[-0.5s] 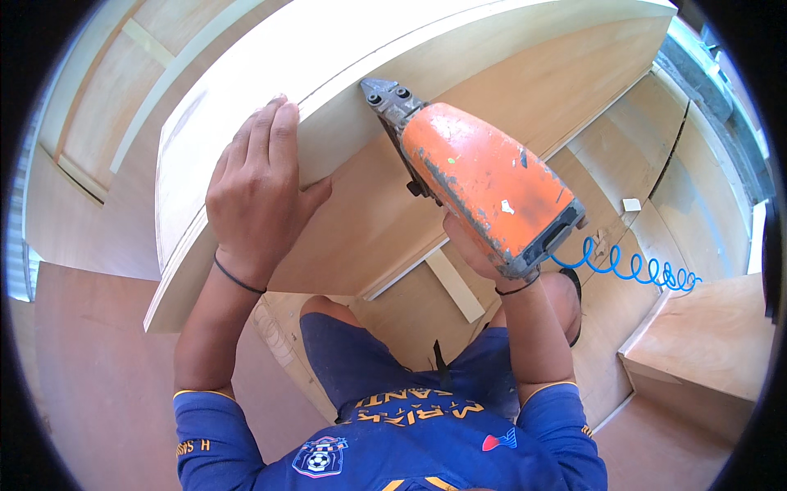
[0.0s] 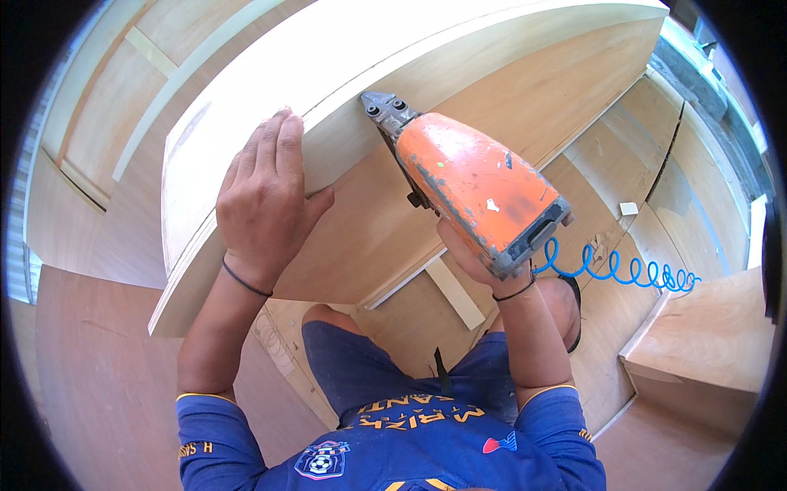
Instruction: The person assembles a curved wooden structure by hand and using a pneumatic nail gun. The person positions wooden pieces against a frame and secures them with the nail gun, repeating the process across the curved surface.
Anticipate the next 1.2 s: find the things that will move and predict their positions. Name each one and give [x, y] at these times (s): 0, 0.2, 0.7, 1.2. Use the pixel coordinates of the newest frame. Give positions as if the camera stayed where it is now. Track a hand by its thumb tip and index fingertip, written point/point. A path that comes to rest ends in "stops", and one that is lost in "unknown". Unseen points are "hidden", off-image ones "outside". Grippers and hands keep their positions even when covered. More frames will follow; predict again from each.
orange pneumatic nail gun: [473, 187] [477, 180] [473, 169] [574, 166]
blue coiled air hose: [625, 269] [629, 271] [633, 279] [672, 281]
right hand: [442, 218]/[442, 193] [448, 212]/[449, 190] [437, 214]/[450, 171] [565, 186]/[583, 147]

